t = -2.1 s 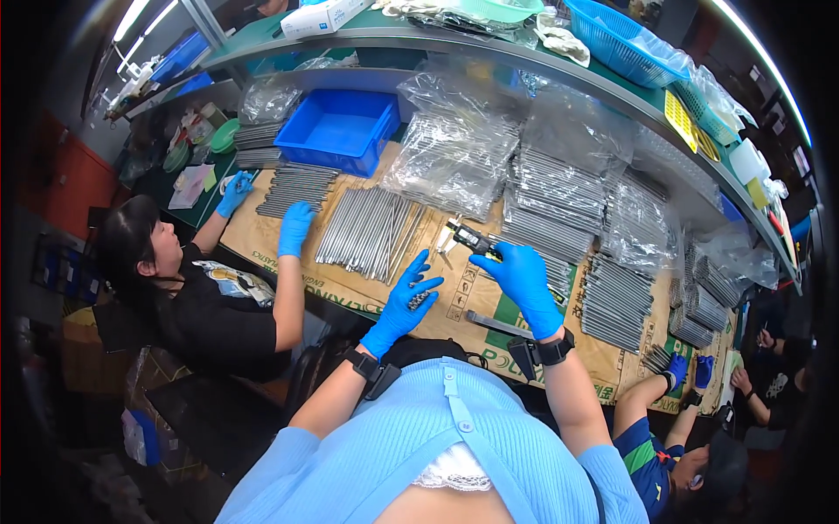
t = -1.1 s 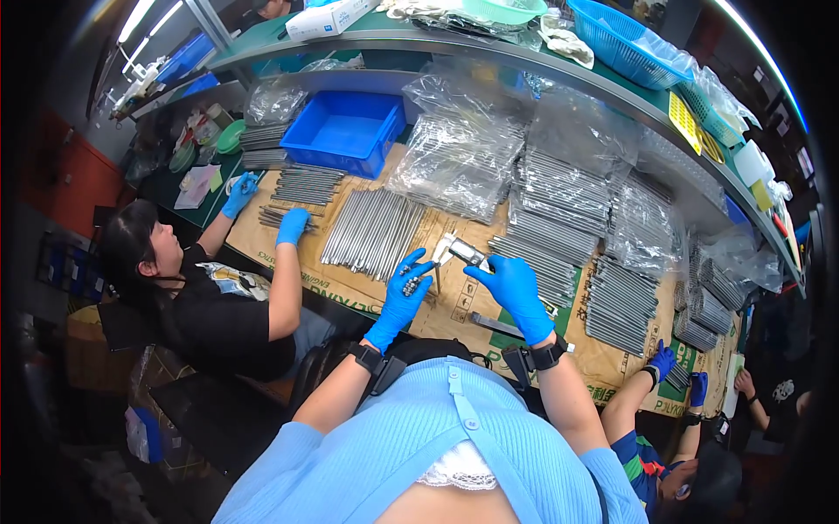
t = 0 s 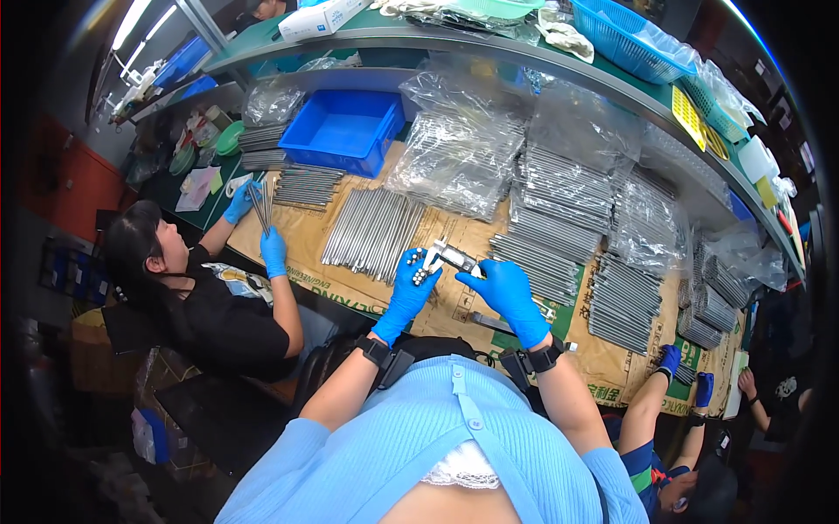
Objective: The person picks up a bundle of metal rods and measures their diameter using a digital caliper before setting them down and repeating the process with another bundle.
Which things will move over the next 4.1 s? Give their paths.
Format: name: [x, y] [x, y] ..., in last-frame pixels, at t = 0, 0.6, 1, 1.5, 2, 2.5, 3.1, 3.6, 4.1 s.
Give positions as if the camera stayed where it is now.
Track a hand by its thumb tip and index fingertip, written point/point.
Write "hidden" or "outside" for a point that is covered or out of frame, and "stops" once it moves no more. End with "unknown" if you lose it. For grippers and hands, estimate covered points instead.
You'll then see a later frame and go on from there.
digital caliper: [454, 257] [466, 234] [454, 244] [450, 261] [466, 242] [447, 245] [447, 261] [460, 237] [449, 253]
bundle of metal rods: [421, 272] [415, 285] [416, 276] [414, 273] [409, 285] [417, 279] [414, 276] [411, 281] [411, 271]
left hand: [440, 273]/[430, 255] [436, 284]/[436, 263] [438, 277]/[435, 262] [437, 271]/[426, 264] [427, 283]/[428, 268] [435, 280]/[432, 260] [435, 274]/[422, 257] [427, 281]/[435, 267] [426, 275]/[424, 253]
right hand: [458, 279]/[483, 278] [467, 256]/[495, 256] [453, 265]/[477, 266] [451, 283]/[477, 281] [468, 266]/[496, 267] [447, 266]/[471, 264] [452, 283]/[477, 282] [461, 259]/[489, 260] [449, 271]/[473, 271]

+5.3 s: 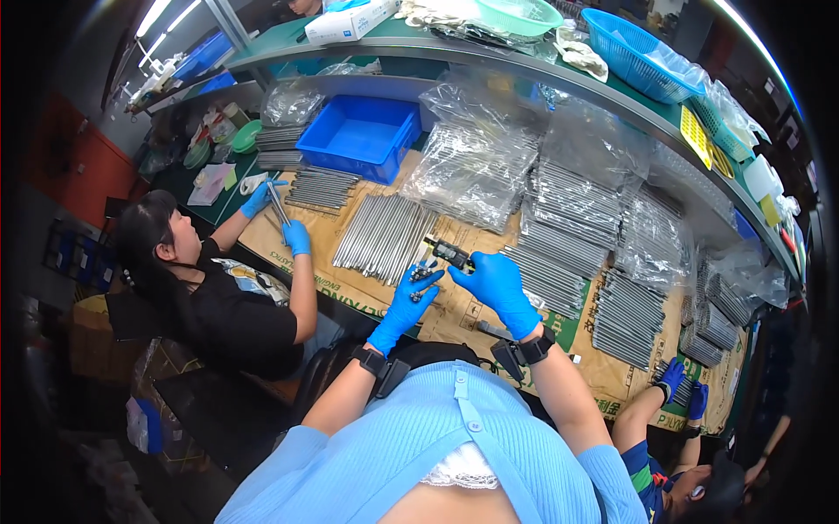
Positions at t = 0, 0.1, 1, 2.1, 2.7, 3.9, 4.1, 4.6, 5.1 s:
digital caliper: [450, 253] [458, 247] [472, 257] [447, 274] [472, 256] [448, 280] [458, 275] [467, 246] [545, 250]
bundle of metal rods: [421, 279] [421, 278] [414, 275] [419, 268] [409, 275] [425, 268] [425, 266] [422, 276] [498, 250]
left hand: [436, 291]/[440, 273] [438, 289]/[440, 269] [435, 289]/[435, 264] [437, 280]/[426, 252] [429, 291]/[430, 267] [442, 285]/[436, 253] [444, 288]/[441, 259] [441, 294]/[445, 275] [491, 261]/[496, 258]
right hand: [452, 270]/[478, 269] [454, 269]/[480, 269] [473, 277]/[500, 280] [450, 294]/[475, 293] [472, 277]/[501, 280] [452, 301]/[480, 301] [460, 296]/[487, 296] [465, 266]/[493, 267] [537, 265]/[544, 279]

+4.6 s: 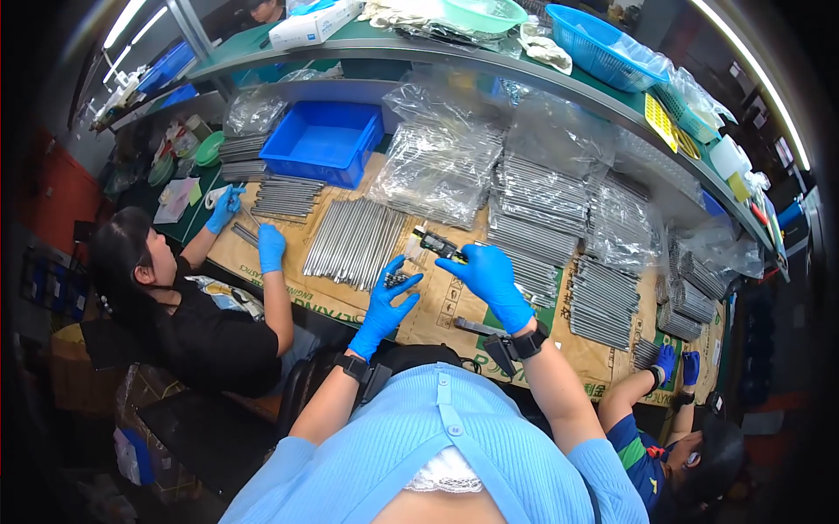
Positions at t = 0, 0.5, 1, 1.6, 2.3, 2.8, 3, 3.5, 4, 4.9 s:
digital caliper: [438, 245] [515, 242] [567, 321] [556, 317] [549, 306] [530, 303] [534, 309] [528, 315] [523, 328] [440, 229]
bundle of metal rods: [395, 279] [469, 243] [495, 294] [496, 310] stops
bundle of metal rods: hidden hidden hidden hidden hidden [386, 239] [389, 241] [388, 242] [399, 242] [434, 275]
left hand: [415, 295]/[418, 276] [461, 257]/[466, 254] [528, 313]/[533, 308] [446, 305]/[454, 296] [442, 276]/[445, 261] [389, 267]/[373, 251] [391, 270]/[374, 258] [393, 270]/[378, 262] [395, 266]/[386, 258] [438, 298]/[435, 289]
right hand: [438, 265]/[465, 263] [509, 257]/[516, 270] [560, 335]/[563, 348] [552, 330]/[555, 346] [546, 320]/[549, 335] [527, 317]/[531, 325] [529, 322]/[533, 333] [527, 331]/[533, 343] [520, 343]/[526, 353] [420, 263]/[429, 254]

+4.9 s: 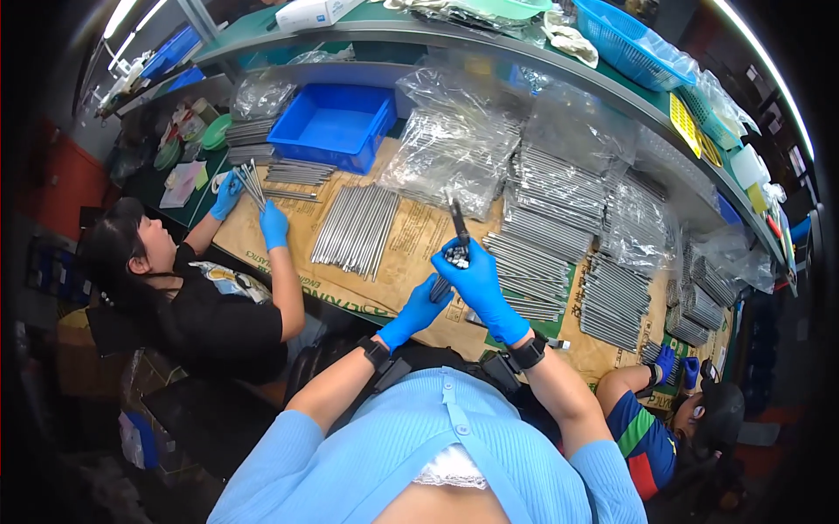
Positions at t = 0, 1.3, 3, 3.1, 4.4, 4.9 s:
digital caliper: [459, 223] [472, 254] [456, 248] [455, 249] [452, 244] [445, 236]
bundle of metal rods: [450, 269] [425, 275] [418, 272] stops
left hand: [452, 291]/[449, 283] [439, 272]/[440, 262] [432, 266]/[427, 247] [432, 266]/[427, 247] [428, 266]/[429, 256] [429, 269]/[432, 260]
right hand: [436, 256]/[446, 247] [472, 275]/[490, 276] [459, 268]/[482, 268] [458, 269]/[482, 269] [453, 265]/[477, 265] [445, 258]/[469, 257]

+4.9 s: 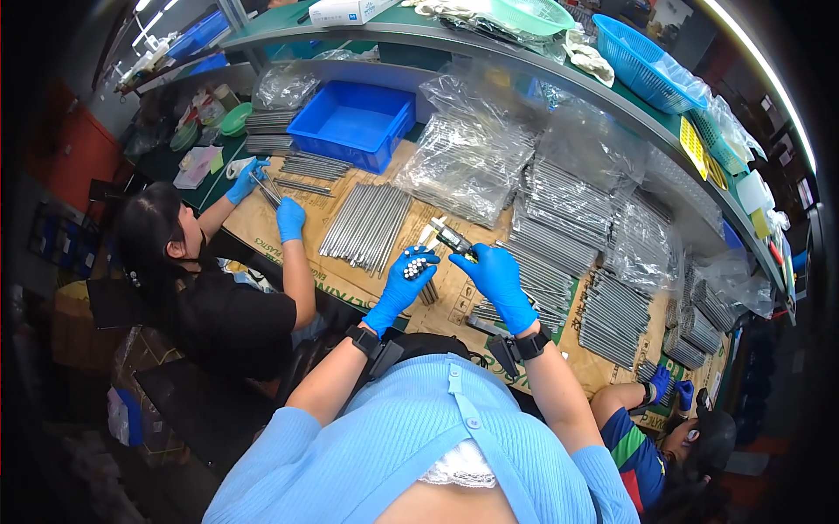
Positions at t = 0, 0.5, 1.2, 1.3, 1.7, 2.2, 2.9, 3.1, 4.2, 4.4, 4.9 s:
digital caliper: [452, 238] [447, 240] [449, 243] [452, 244] [489, 237] [463, 236] [458, 254] [463, 257] [471, 257] stops
bundle of metal rods: [419, 271] [420, 271] [421, 275] [421, 275] [413, 288] [418, 286] [419, 275] [423, 275] [430, 273] [429, 273] [423, 275]
left hand: [435, 269]/[438, 261] [435, 271]/[437, 261] [438, 271]/[440, 263] [436, 273]/[438, 265] [429, 288]/[432, 278] [435, 283]/[440, 273] [435, 272]/[428, 265] [441, 272]/[432, 266] stops
right hand: [451, 260]/[474, 261] [447, 259]/[471, 262] [450, 259]/[477, 263] [452, 261]/[478, 267] [494, 259]/[517, 263] [467, 257]/[491, 256] [458, 275]/[482, 279] [463, 277]/[488, 283] [471, 274]/[497, 280] stops

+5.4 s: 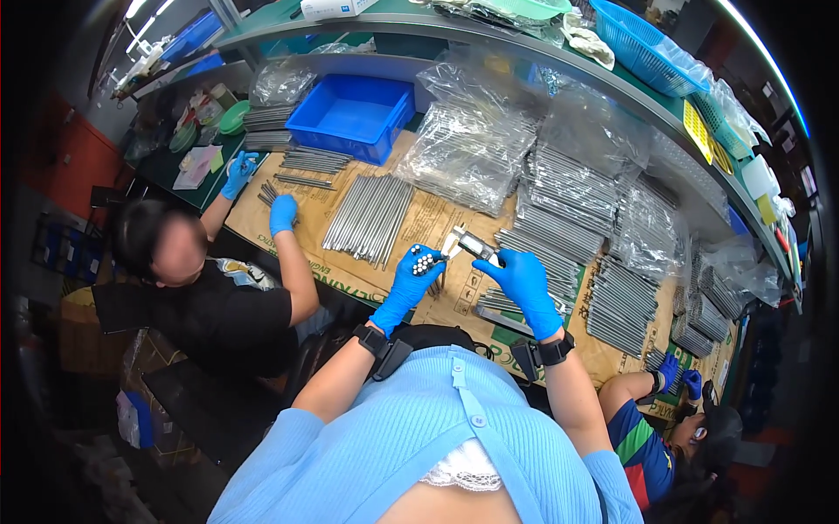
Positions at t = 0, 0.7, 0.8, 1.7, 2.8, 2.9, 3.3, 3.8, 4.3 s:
digital caliper: [473, 245] [452, 234] [447, 234] [456, 246] [455, 244] [455, 247] [458, 249] [463, 234] [447, 248]
bundle of metal rods: [426, 266] [417, 279] [416, 273] [418, 268] [415, 265] [417, 266] [420, 270] [403, 293] [412, 267]
left hand: [442, 266]/[442, 257] [432, 278]/[436, 257] [435, 275]/[439, 257] [436, 267]/[433, 245] [430, 262]/[422, 246] [434, 264]/[425, 247] [438, 271]/[431, 254] [424, 292]/[429, 276] [431, 263]/[419, 243]
right hand: [473, 266]/[500, 269] [454, 253]/[482, 253] [448, 252]/[474, 254] [460, 268]/[487, 270] [457, 265]/[481, 266] [457, 266]/[481, 269] [460, 270]/[488, 275] [464, 257]/[493, 258] [450, 265]/[475, 267]

